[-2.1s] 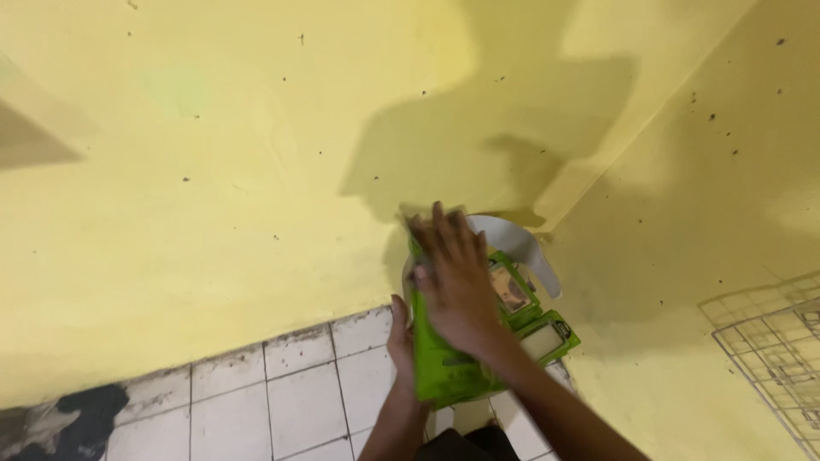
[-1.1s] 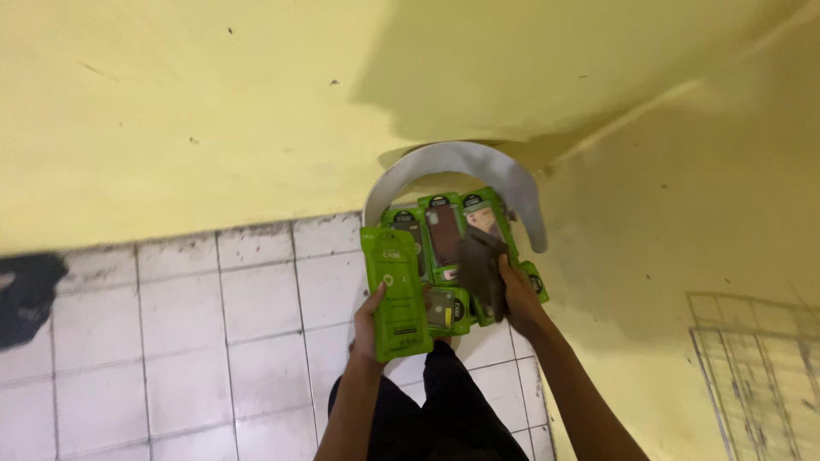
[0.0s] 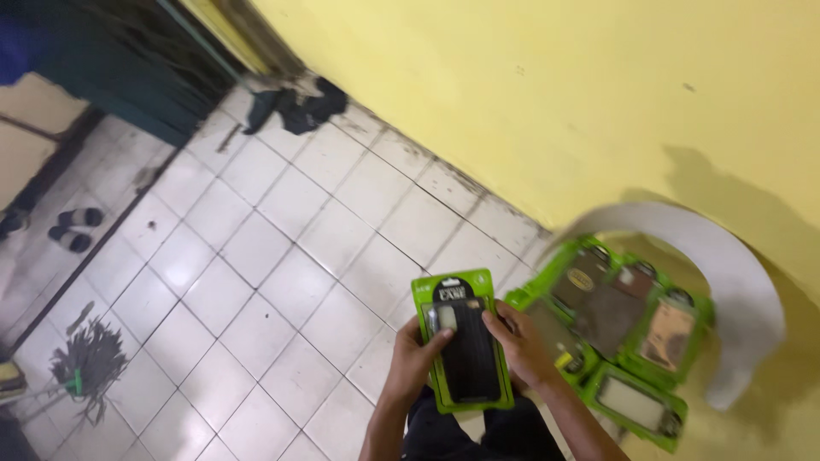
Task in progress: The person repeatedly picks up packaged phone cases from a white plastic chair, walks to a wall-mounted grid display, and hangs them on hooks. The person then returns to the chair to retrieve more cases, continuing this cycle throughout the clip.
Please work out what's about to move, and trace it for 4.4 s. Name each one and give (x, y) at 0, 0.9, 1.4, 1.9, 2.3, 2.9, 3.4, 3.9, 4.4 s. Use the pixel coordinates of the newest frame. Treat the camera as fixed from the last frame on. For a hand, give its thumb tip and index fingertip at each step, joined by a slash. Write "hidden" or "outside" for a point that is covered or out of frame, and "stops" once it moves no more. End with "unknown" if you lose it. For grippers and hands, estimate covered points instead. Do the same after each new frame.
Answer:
black phone case in green package: (463, 342) (238, 247) (140, 158) outside outside outside outside hidden hidden
left hand: (451, 331)/(450, 318) (204, 233)/(209, 239) (110, 156)/(117, 164) outside outside outside outside (253, 179)/(267, 187) (368, 274)/(376, 282)
right hand: (487, 315)/(473, 313) (253, 227)/(260, 228) (147, 134)/(155, 137) outside outside outside outside (211, 253)/(232, 262) (297, 388)/(315, 398)

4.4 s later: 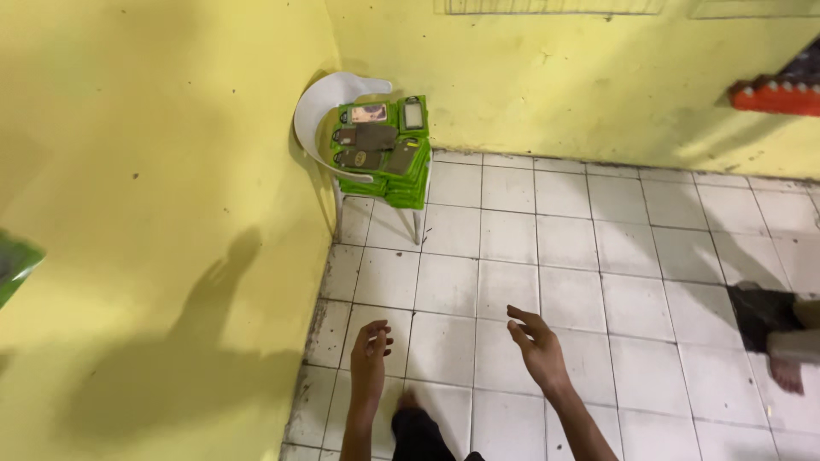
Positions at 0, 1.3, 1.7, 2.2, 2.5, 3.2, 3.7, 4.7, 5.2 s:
gray-brown wiping cloth: (374, 134) (374, 134) (352, 183) (359, 59) (387, 66) (508, 143) (491, 80) (588, 135) (380, 159)
smoky phone case in green package with yellow sticker: (404, 155) (404, 155) (369, 185) (383, 89) (447, 51) (512, 131) (595, 147) (602, 150) (470, 179)
left hand: (382, 331)/(387, 324) (414, 210)/(378, 194) (393, 213)/(368, 192) (387, 129)/(378, 128) (417, 126)/(392, 120) (475, 205)/(433, 227) (549, 234)/(516, 253) (574, 263)/(524, 254) (475, 236)/(453, 231)
right hand: (510, 322)/(508, 308) (368, 182)/(360, 162) (361, 169)/(362, 163) (387, 71)/(362, 63) (407, 87)/(361, 65) (504, 147)/(476, 163) (492, 92)/(472, 123) (584, 158)/(583, 183) (371, 169)/(359, 175)

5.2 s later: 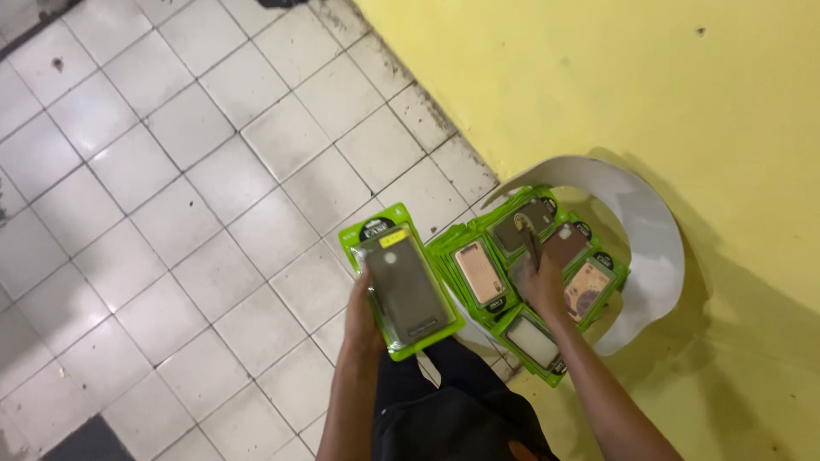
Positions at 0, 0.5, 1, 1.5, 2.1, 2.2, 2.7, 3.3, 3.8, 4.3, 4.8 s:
gray-brown wiping cloth: (528, 265) (489, 260) (483, 282) stops
smoky phone case in green package with yellow sticker: (401, 282) (420, 308) (364, 388) (245, 431) (10, 305) outside outside outside outside outside outside
left hand: (362, 267)/(390, 259) (396, 292)/(408, 289) (331, 392)/(345, 372) (188, 458)/(202, 424) outside outside outside outside outside outside outside
right hand: (526, 252)/(531, 240) (489, 281)/(503, 237) (445, 300)/(445, 284) (247, 395)/(250, 402) outside outside outside outside outside outside outside

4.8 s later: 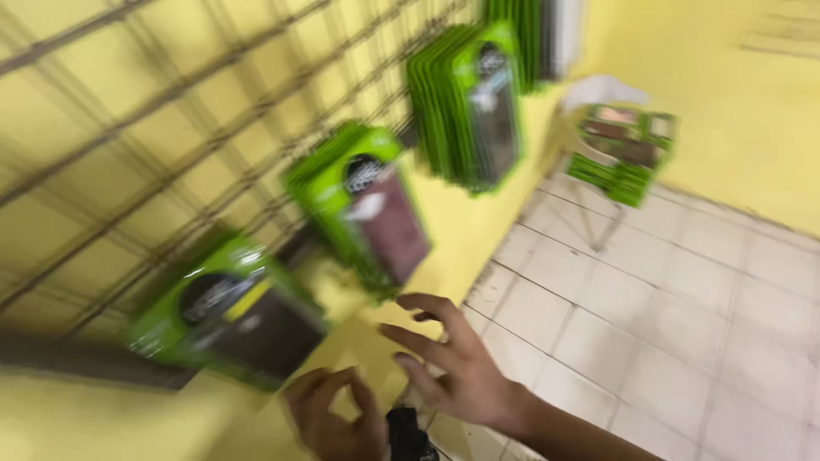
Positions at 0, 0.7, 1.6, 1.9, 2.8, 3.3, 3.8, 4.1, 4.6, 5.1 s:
gray-brown wiping cloth: (634, 151) (634, 151) (634, 151) (634, 151) (636, 135) (618, 133) (626, 122) (707, 75) (799, 35) (752, 35)
pink and purple patterned phone case in green package: (615, 115) (615, 115) (615, 115) (615, 115) (615, 99) (635, 183) (664, 186) (705, 149) (713, 132) (681, 132)
left hand: (354, 368)/(345, 368) (601, 325)/(601, 321) (672, 123)/(667, 120) (648, 99)/(639, 97) (644, 116)/(634, 119) (652, 148)/(646, 150) (679, 160)/(669, 153) (727, 119)/(710, 106) (805, 79)/(750, 77) (768, 82)/(735, 98)
right hand: (398, 353)/(385, 323) (749, 354)/(744, 341) (768, 118)/(756, 108) (696, 104)/(689, 101) (642, 75)/(641, 73) (645, 120)/(638, 127) (634, 111)/(629, 110) (746, 81)/(734, 78) outside/(806, 64) (773, 45)/(732, 33)

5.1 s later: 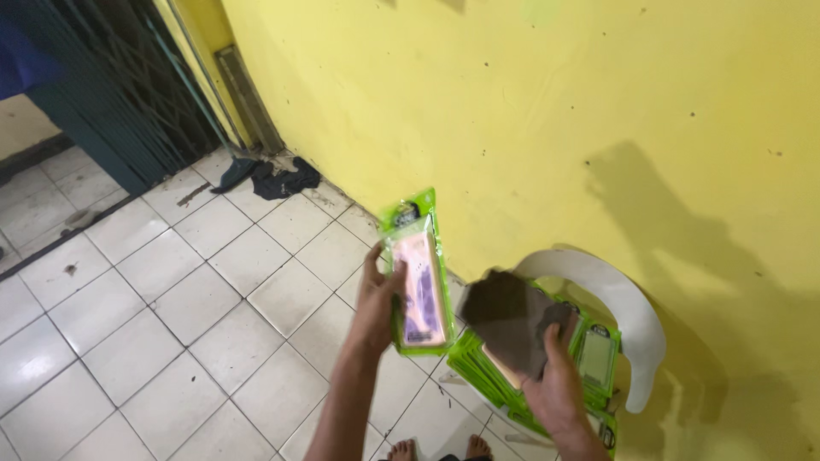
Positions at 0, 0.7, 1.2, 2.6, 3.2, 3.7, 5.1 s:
gray-brown wiping cloth: (512, 320) (461, 258) (438, 314) (508, 330) (537, 343) stops
pink and purple patterned phone case in green package: (418, 277) (451, 327) (409, 265) (445, 318) (376, 288) (286, 161) outside
left hand: (397, 264)/(392, 245) (423, 294)/(463, 281) (382, 266)/(399, 248) (445, 304)/(442, 306) (368, 281)/(364, 276) (251, 124)/(250, 118) outside
right hand: (508, 360)/(533, 319) (443, 273)/(453, 232) (422, 324)/(434, 294) (514, 340)/(532, 333) (388, 239)/(388, 245) (285, 132)/(288, 136) outside

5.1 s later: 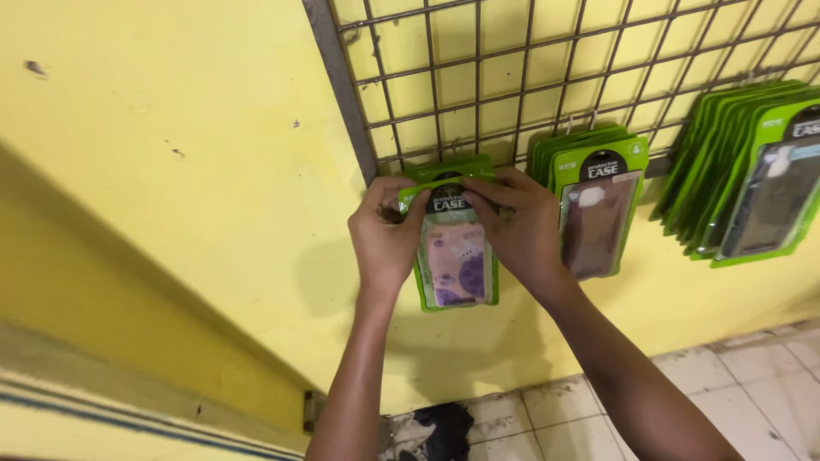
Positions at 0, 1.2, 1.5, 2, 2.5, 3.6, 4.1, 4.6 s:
left hand: (425, 194)/(414, 189) outside/(782, 458) outside outside outside outside outside outside
right hand: (470, 195)/(468, 177) outside outside outside outside outside outside outside

